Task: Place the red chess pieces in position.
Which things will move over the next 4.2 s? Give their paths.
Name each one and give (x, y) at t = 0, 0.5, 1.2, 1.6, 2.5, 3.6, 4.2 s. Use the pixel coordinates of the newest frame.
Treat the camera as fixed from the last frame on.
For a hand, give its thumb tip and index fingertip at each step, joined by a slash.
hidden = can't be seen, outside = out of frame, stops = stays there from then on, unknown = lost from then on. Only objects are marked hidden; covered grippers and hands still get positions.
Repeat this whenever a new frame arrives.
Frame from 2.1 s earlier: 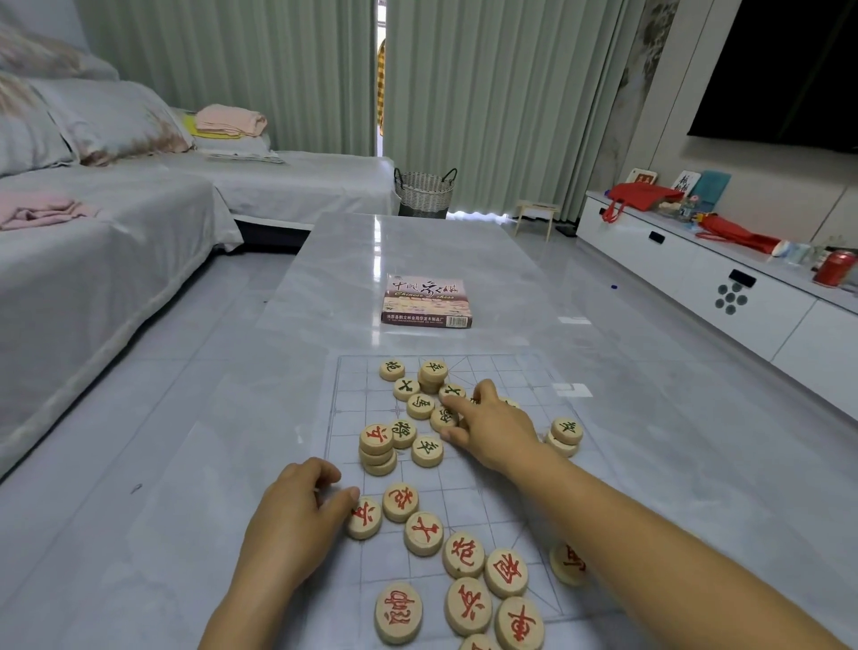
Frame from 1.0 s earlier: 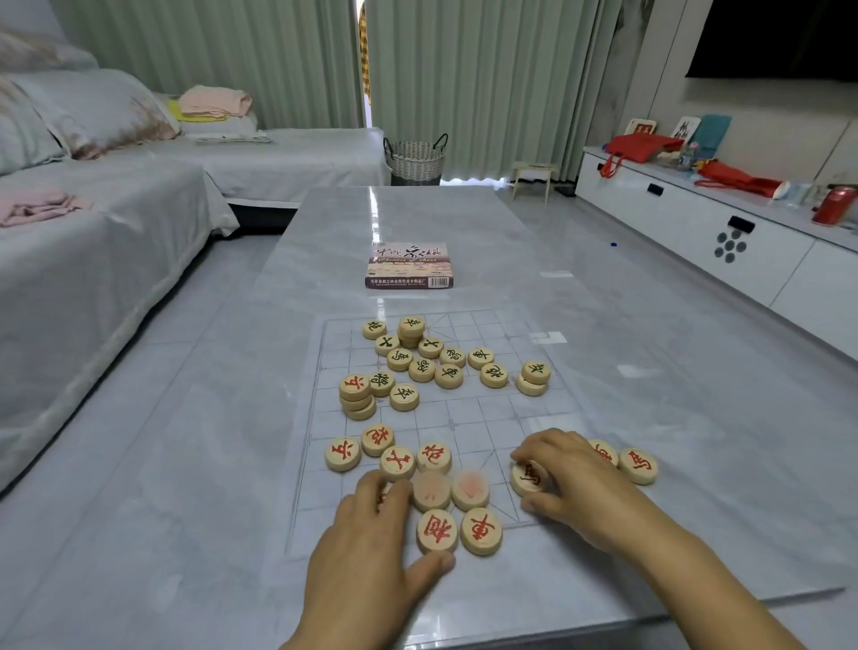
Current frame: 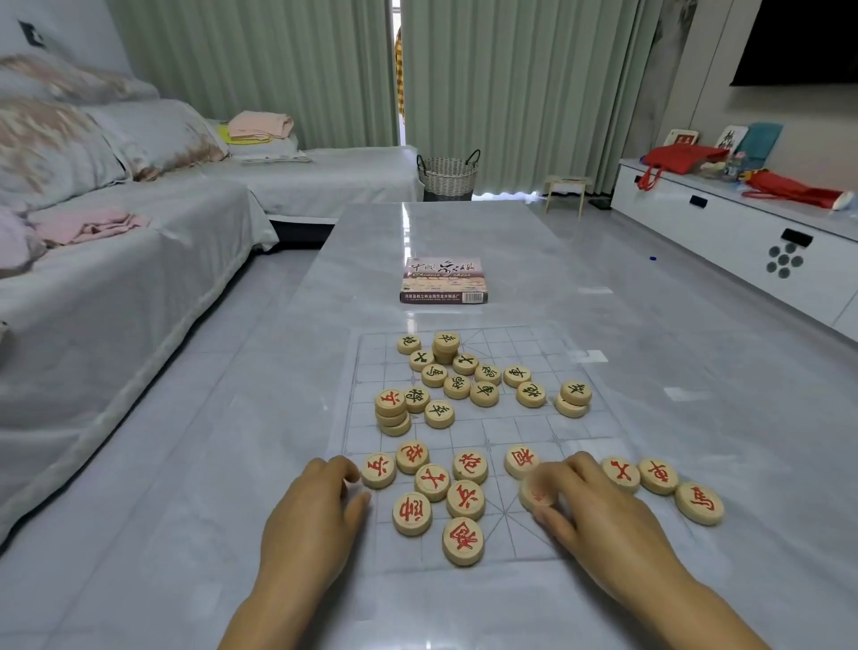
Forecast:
red general piece (帥): (412, 513) (412, 513) (412, 513) (412, 513) (412, 513) (519, 552) (517, 545)
red elephant piece (相): (463, 541) (440, 537) (430, 539) (435, 530) (397, 500) stops
red horse piece (馬): (698, 503) (698, 503) (685, 496) (678, 493) (648, 480) stops
red chariot piece (車): (657, 476) (657, 476) (654, 471) (653, 469) (629, 450) stops
red soldier piece (兵): (378, 469) (386, 462) (372, 468) (353, 463) stops
left hand: (368, 471)/(362, 459) (411, 455)/(402, 410) (394, 474)/(372, 438) (484, 544)/(439, 451) (332, 491)/(318, 445) (538, 562)/(519, 498) (449, 466)/(440, 425)
right hand: (525, 487)/(521, 447) (441, 553)/(437, 527) (606, 447)/(602, 416) (651, 488)/(657, 447) (637, 439)/(629, 408) (565, 505)/(563, 508) (581, 463)/(575, 451)

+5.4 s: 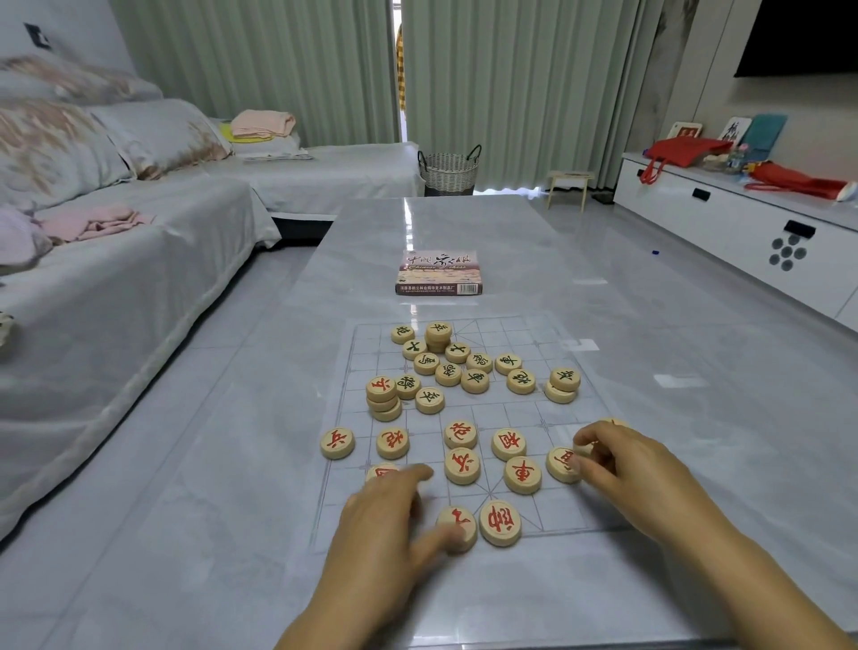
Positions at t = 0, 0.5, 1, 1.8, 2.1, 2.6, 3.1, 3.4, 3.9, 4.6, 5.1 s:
red advisor piece (士): (595, 450) (595, 450) (595, 450) (585, 488) (546, 527) stops
red horse piece (馬): (563, 464) (563, 464) (563, 464) (563, 464) (563, 464) (563, 464) (563, 464) (563, 464) (589, 469) (633, 516) (630, 519)
left hand: (466, 510)/(441, 452) (322, 454)/(320, 441) (337, 452)/(326, 416) (450, 512)/(443, 462) (473, 543)/(468, 471) (460, 516)/(452, 464) (389, 493)/(375, 440) (392, 486)/(388, 437) (394, 489)/(384, 454) (395, 500)/(382, 447) (394, 495)/(384, 453)
right hand: (569, 448)/(571, 441) (638, 427)/(634, 418) (647, 425)/(637, 411) (563, 487)/(583, 472) (515, 529)/(539, 498) (522, 512)/(535, 468) (562, 416)/(558, 393) (574, 432)/(564, 407) (569, 470)/(576, 448) (613, 526)/(610, 486) (615, 504)/(623, 469)

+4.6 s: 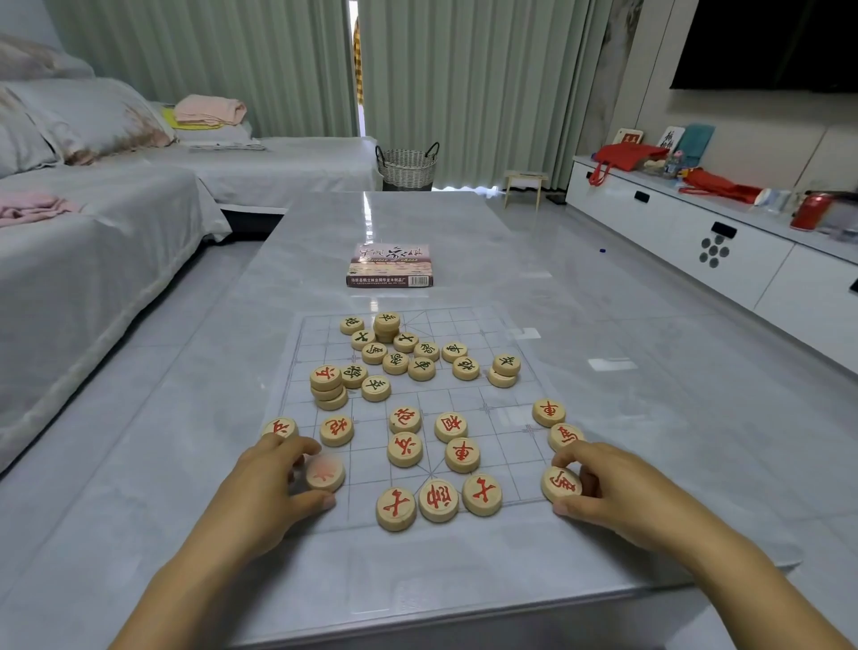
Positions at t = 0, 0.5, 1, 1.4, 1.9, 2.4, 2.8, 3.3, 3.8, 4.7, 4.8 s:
red elephant piece (相): (323, 473) (325, 475) (326, 476) (320, 463) (320, 463) (320, 463) (330, 458) (357, 510) (355, 515) (347, 518) (346, 518)
red elephant piece (相): (450, 426) (450, 426) (450, 426) (450, 426) (450, 426) (450, 426) (450, 426) (449, 427) (497, 392) (526, 492) (523, 489)
red horse piece (馬): (566, 437) (566, 437) (551, 415) (346, 508) (306, 518) (303, 527) (303, 527) hidden hidden hidden hidden
left hand: (338, 485)/(326, 434) (337, 480)/(328, 440) (330, 476)/(328, 432) (247, 442)/(241, 423) (318, 540)/(329, 474) (303, 476)/(294, 445) (344, 448)/(334, 424) (394, 507)/(353, 468) (374, 514)/(379, 459) (367, 529)/(368, 463) (368, 526)/(369, 471)
right hand: (543, 496)/(542, 460) (545, 475)/(554, 443) (538, 419)/(549, 403) (339, 508)/(320, 453) (377, 447)/(359, 395) (589, 400)/(592, 377) (577, 397)/(573, 378) (442, 407)/(453, 382) (484, 384)/(491, 366) (513, 498)/(509, 437) (507, 490)/(504, 445)

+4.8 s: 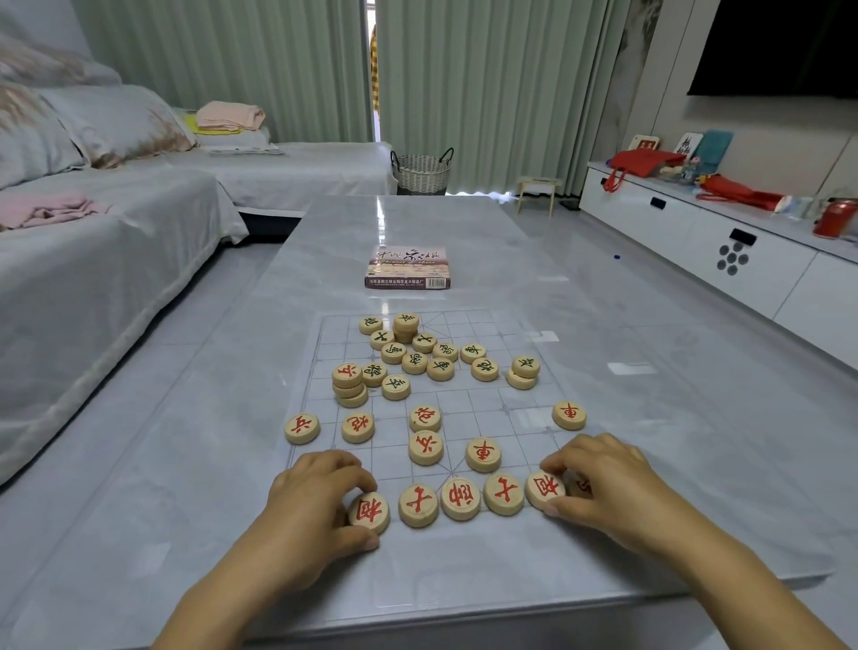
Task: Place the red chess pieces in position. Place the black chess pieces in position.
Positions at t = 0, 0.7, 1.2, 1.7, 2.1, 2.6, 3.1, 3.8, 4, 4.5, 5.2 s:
red chariot piece (車): (483, 454) (483, 454) (483, 454) (483, 454) (483, 454) (483, 454) (483, 454) (483, 454) (488, 452) (293, 463) (272, 521)
red chariot piece (車): (568, 414) (568, 414) (568, 414) (572, 416) (593, 443) (618, 484) stops
red soldier piece (兵): (302, 428) (302, 428) (302, 428) (302, 428) (289, 460) (268, 523) (273, 462) (301, 431) stops
left hand: (391, 521)/(391, 467) (354, 520)/(348, 448) (330, 551)/(329, 471) (295, 440)/(282, 405) (304, 468)/(299, 438) (284, 542)/(285, 496) (292, 461)/(275, 439) (480, 428)/(490, 397) (501, 439)/(503, 427) (310, 478)/(306, 437) (281, 535)/(291, 491)
right hand: (529, 490)/(526, 445) (571, 507)/(573, 430) (566, 503)/(569, 469) (559, 414)/(575, 384) (579, 453)/(578, 433) (632, 505)/(604, 441) (630, 514)/(599, 443) (602, 514)/(598, 475) (607, 506)/(602, 468) (604, 522)/(603, 466) (621, 528)/(601, 453)

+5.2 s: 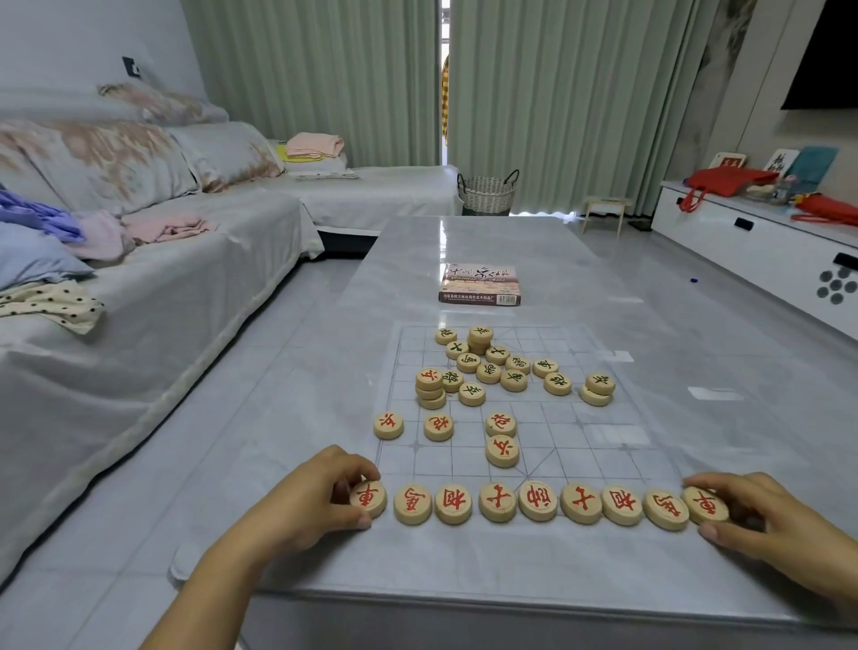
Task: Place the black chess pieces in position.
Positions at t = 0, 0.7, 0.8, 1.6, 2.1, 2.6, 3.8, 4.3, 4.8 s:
red cannon piece (炮): (438, 426) (438, 426) (438, 426) (438, 426) (438, 426) (431, 437) (416, 440) stops
red cannon piece (炮): (500, 425) (500, 425) (500, 425) (500, 425) (496, 425) (649, 425) (635, 448) stops
red soldier piece (兵): (387, 425) (387, 425) (387, 425) (387, 425) hidden hidden hidden (393, 407) (393, 407)
red soldier piece (兵): (503, 450) (503, 450) (503, 450) (547, 442) (554, 436) (561, 430) stops
left hand: (375, 512)/(384, 474) (378, 450)/(375, 427) (388, 429)/(387, 415) (388, 410)/(375, 390) (420, 408)/(414, 383) (444, 417)/(445, 404) (424, 443)/(420, 411) (429, 436)/(428, 413) (423, 442)/(409, 420)
right hand: (706, 542)/(683, 470) (675, 469)/(686, 443) (646, 435)/(650, 415) (538, 432)/(547, 420) (486, 420)/(485, 394) (626, 421)/(651, 425) (615, 452)/(633, 436) stops

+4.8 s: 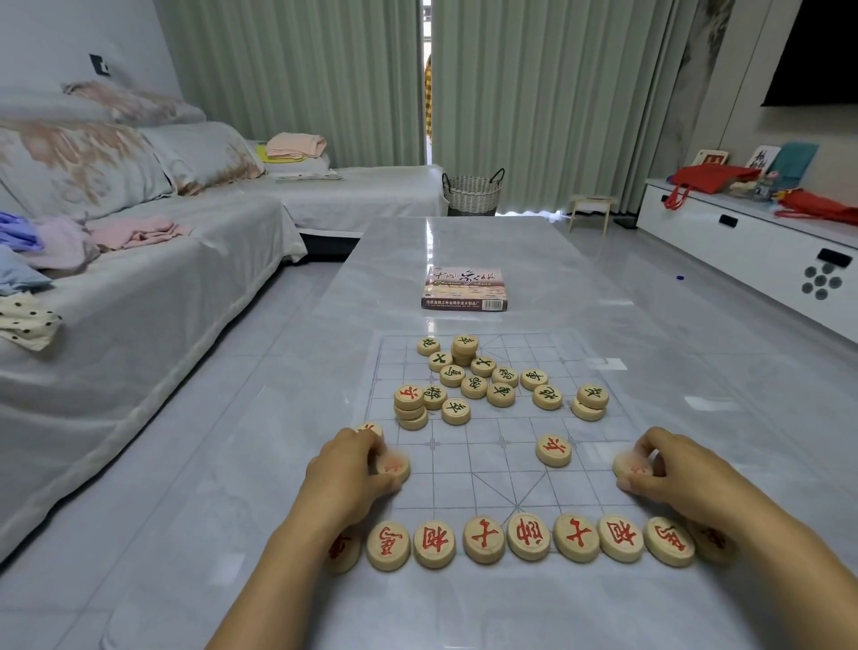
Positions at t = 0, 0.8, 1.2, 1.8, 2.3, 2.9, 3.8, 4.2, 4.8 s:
red soldier piece (兵): (369, 433) (367, 437) (367, 436) (365, 436) (422, 418) (547, 437) (573, 440) stops
red soldier piece (兵): (554, 450) (554, 450) (564, 432) (637, 439) (655, 437) (647, 437) stops
red soldier piece (兵): (408, 397) (408, 397) (408, 397) (408, 397) (408, 397) (408, 397) (408, 397) (407, 396) (482, 437)
left hand: (402, 470)/(387, 444) (400, 452)/(370, 437) (378, 426)/(345, 418) (377, 433)/(357, 422) (428, 442)/(434, 409) (556, 443)/(542, 407) (533, 419)/(526, 394) (424, 402)/(399, 386) (504, 453)/(478, 404)
right hand: (611, 474)/(630, 456) (590, 437)/(618, 413) (553, 425)/(566, 424) (628, 439)/(629, 406) (651, 441)/(644, 408) (638, 442)/(637, 409) stops

